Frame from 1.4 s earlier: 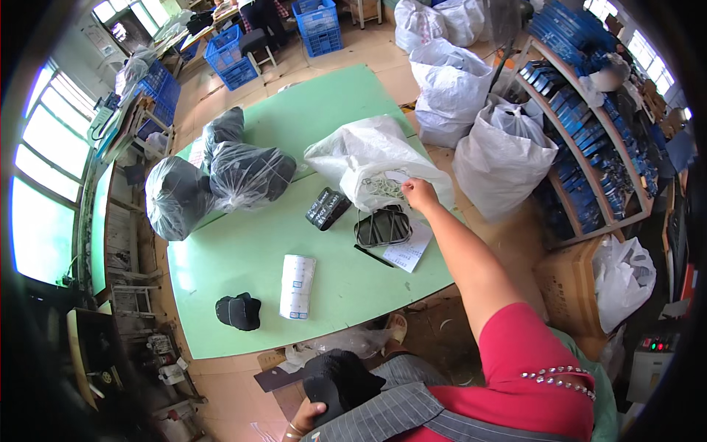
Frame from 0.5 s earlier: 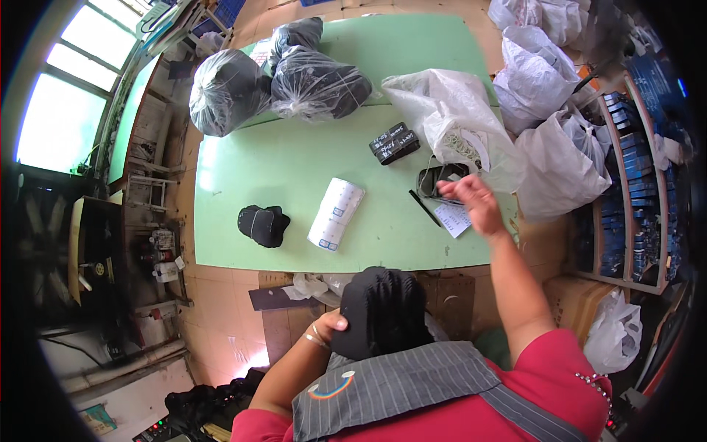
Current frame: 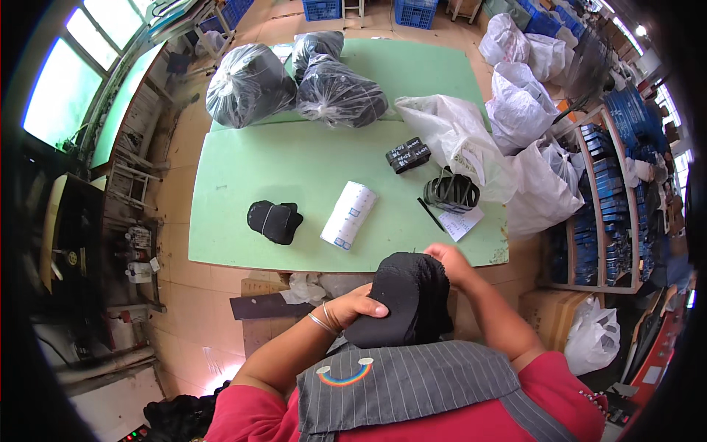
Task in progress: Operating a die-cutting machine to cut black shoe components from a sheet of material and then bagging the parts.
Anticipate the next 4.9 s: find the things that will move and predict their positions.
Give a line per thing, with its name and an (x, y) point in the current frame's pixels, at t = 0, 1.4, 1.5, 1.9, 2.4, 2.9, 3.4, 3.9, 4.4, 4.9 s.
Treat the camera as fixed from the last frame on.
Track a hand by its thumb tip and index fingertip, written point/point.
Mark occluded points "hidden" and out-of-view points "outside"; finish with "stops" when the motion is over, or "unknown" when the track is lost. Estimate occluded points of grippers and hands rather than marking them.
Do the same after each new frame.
thick bundle of black cut pieces: (407, 298) (421, 318) (414, 316) (396, 309) (217, 239) hidden hidden hidden hidden hidden
left hand: (383, 308)/(408, 292) (415, 329)/(407, 311) (405, 329)/(397, 308) (380, 332)/(374, 303) (201, 234)/(218, 228) (333, 182)/(335, 186) (473, 250)/(482, 254) outside outside outside
right hand: (422, 256)/(420, 252) (409, 372)/(396, 357) (434, 361)/(415, 357) (416, 276)/(407, 276) (427, 353)/(432, 357) (383, 348)/(386, 346) outside outside unknown

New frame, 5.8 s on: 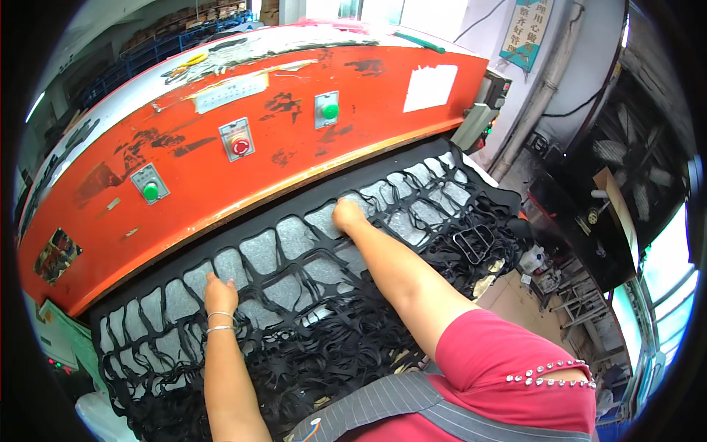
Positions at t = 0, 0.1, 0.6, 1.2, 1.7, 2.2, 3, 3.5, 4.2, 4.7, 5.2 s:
large black fabric sheet with cut-out webbing: (298, 265) (299, 259) (309, 284) (311, 285) (347, 264) (372, 249) (275, 316) (195, 347) stops
metal cutting die: (474, 243) (474, 243) (474, 243) (474, 243) (474, 243) (474, 243) (476, 231) (254, 326) (231, 354) (218, 360) (197, 381)
left hand: (228, 280)/(212, 276) (229, 291)/(212, 285) (276, 363)/(251, 359) (274, 315)/(263, 293) (207, 359)/(181, 345) (199, 413)/(179, 412) (191, 428)/(173, 424) (152, 364)/(140, 353) (174, 350)/(153, 330) (255, 352)/(208, 341) (198, 387)/(185, 363)
right hand: (341, 209)/(343, 208) (344, 219)/(344, 216) (391, 274)/(392, 265) (353, 269)/(346, 241) (447, 193)/(449, 174) (493, 209)/(499, 201) (480, 237)/(484, 237) (280, 364)/(267, 332) (267, 21)/(271, 17) (313, 46)/(316, 45) (340, 111)/(339, 99)

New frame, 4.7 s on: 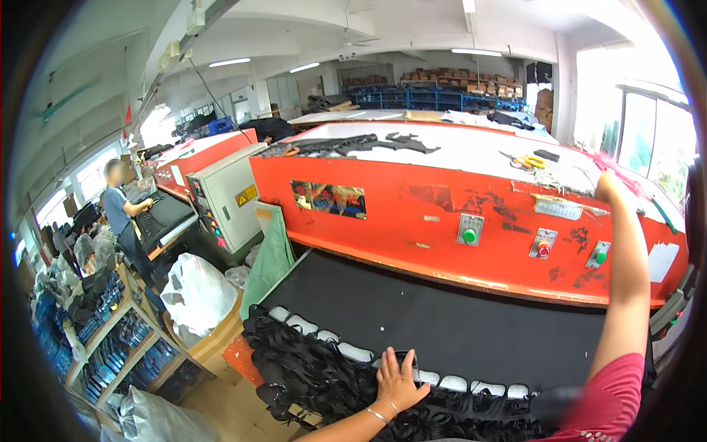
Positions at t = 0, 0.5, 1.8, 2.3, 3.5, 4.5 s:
metal cutting die: (404, 367) (380, 365) (363, 398) (325, 367) (370, 372) (378, 315)
white wax slab: hidden (605, 232) (397, 374) (375, 379) (406, 362) hidden
left hand: (428, 384)/(409, 351) (372, 368)/(377, 347) (352, 365)/(387, 365) (306, 359)/(316, 343) (352, 354)/(378, 356) (303, 313)/(308, 297)
right hand: (602, 193)/(603, 192) (612, 265)/(612, 254) (429, 373)/(432, 380) (404, 389)/(409, 400) (437, 365)/(441, 374) (380, 331)/(399, 322)

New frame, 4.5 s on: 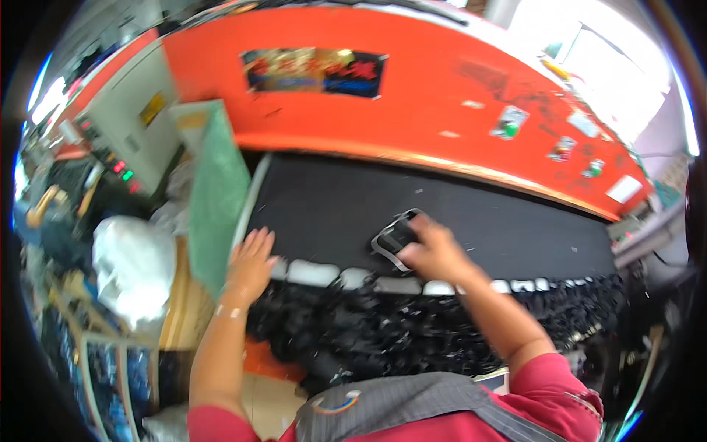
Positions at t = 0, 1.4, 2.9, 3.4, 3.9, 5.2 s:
metal cutting die: (400, 238) (271, 201) hidden (278, 177) (265, 223) (318, 225)
left hand: (272, 261)/(269, 235) (258, 234)/(251, 229) (384, 253)/(373, 259) (397, 302)/(385, 304) (244, 238)/(232, 223) (296, 258)/(298, 244)
right hand: (399, 254)/(406, 235) (287, 242)/(290, 208) (585, 145)/(594, 148) (295, 177)/(296, 158) (262, 256)/(268, 239) (326, 261)/(336, 232)

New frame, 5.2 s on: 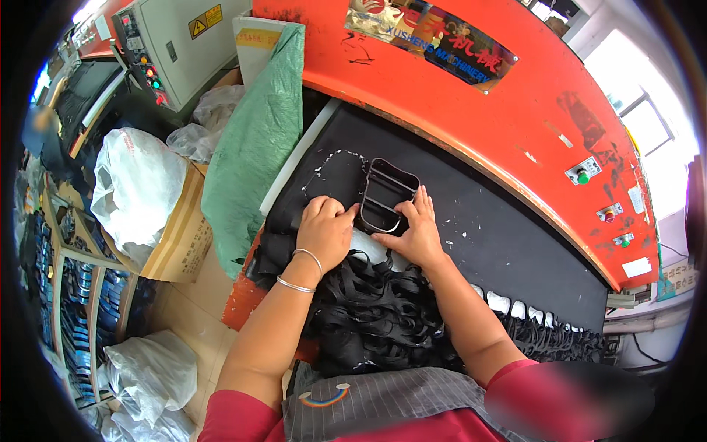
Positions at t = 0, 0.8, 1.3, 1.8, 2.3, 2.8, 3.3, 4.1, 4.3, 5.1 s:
metal cutting die: (388, 197) (411, 139) (408, 149) (405, 159) (402, 171) (395, 195) (424, 219) (479, 161) (479, 161) hidden
left hand: (349, 224)/(357, 209) (561, 225)/(558, 220) (540, 206)/(527, 206) (455, 250)/(438, 249) (421, 252)/(413, 244) (395, 213)/(385, 179) (374, 242)/(383, 230) (407, 162)/(408, 141) (522, 205)/(519, 197) (459, 237)/(440, 239)
right hand: (378, 236)/(399, 209) (634, 241)/(637, 235) (632, 250)/(634, 253) (602, 168)/(625, 169) (403, 176)/(390, 157) (368, 175)/(361, 169) (428, 228)/(444, 209) (518, 208)/(544, 182) (630, 237)/(630, 226) (653, 248)/(660, 248)

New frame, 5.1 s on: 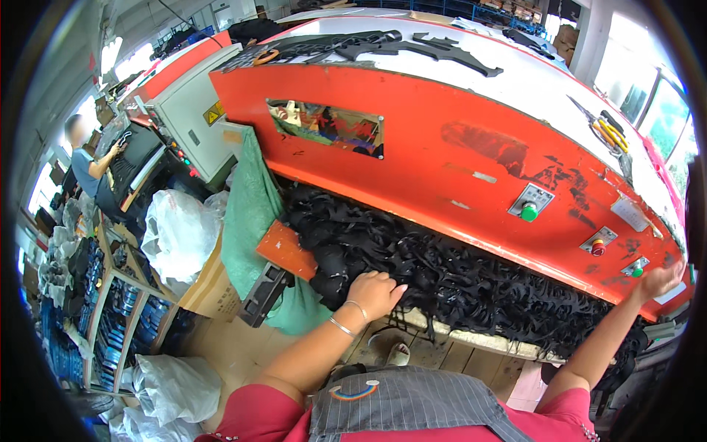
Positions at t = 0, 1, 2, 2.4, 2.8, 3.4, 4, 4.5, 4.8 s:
metal cutting die: hidden (366, 253) (425, 299) stops
small stack of black cut pieces: (286, 244) (286, 244) (305, 233) (261, 251) (260, 285) (245, 290) (234, 273) (253, 284) (271, 311)
small stack of black cut pieces: hidden hidden (369, 278) (365, 275) (361, 282) (300, 308) (248, 268) (262, 280) (282, 311)
left hand: (403, 289)/(389, 292) (304, 240)/(302, 236) (309, 244)/(292, 231) (261, 259)/(265, 243) (255, 294)/(263, 278) (280, 285)/(306, 288) (221, 272)/(240, 264) (251, 286)/(249, 274) (263, 308)/(278, 310)
right hand: (670, 263)/(680, 258) (344, 284)/(364, 260) (359, 270)/(385, 248) (354, 279)/(376, 256) (358, 277)/(365, 264) (296, 305)/(305, 280) (345, 234)/(347, 237) (336, 242)/(359, 234) (331, 248)/(362, 230)

